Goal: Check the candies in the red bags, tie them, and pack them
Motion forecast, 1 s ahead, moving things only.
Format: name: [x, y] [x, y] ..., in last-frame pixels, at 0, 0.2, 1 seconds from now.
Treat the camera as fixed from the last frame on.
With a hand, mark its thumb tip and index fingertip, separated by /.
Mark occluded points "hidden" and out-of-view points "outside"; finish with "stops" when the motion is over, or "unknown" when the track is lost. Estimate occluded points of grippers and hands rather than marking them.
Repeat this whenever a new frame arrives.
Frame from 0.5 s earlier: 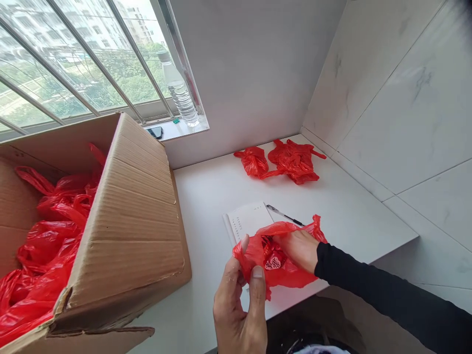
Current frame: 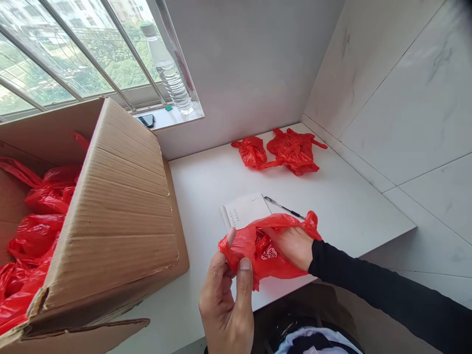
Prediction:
left hand: [248, 259]/[231, 235] [250, 257]/[231, 233] [253, 262]/[243, 239]

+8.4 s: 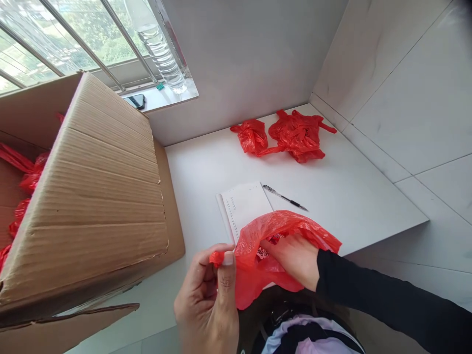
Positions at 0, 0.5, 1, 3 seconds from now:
red plastic bag of candies: [271, 252] [276, 253] [281, 249] [253, 273]
left hand: [232, 253]/[232, 255] [241, 252]/[245, 244] [256, 248]/[253, 236] [275, 266]/[262, 250]

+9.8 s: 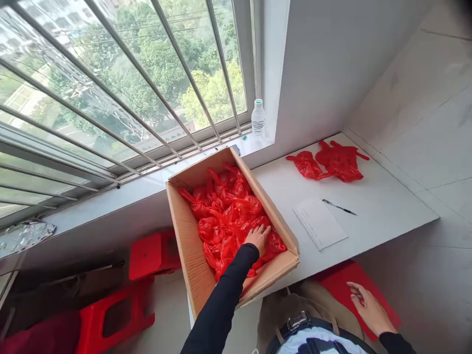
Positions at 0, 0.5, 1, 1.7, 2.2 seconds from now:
left hand: [273, 241]/[273, 230] [269, 244]/[271, 235] [282, 286]/[276, 261] outside unknown
right hand: [353, 291]/[348, 282] [344, 282]/[344, 280] outside outside unknown

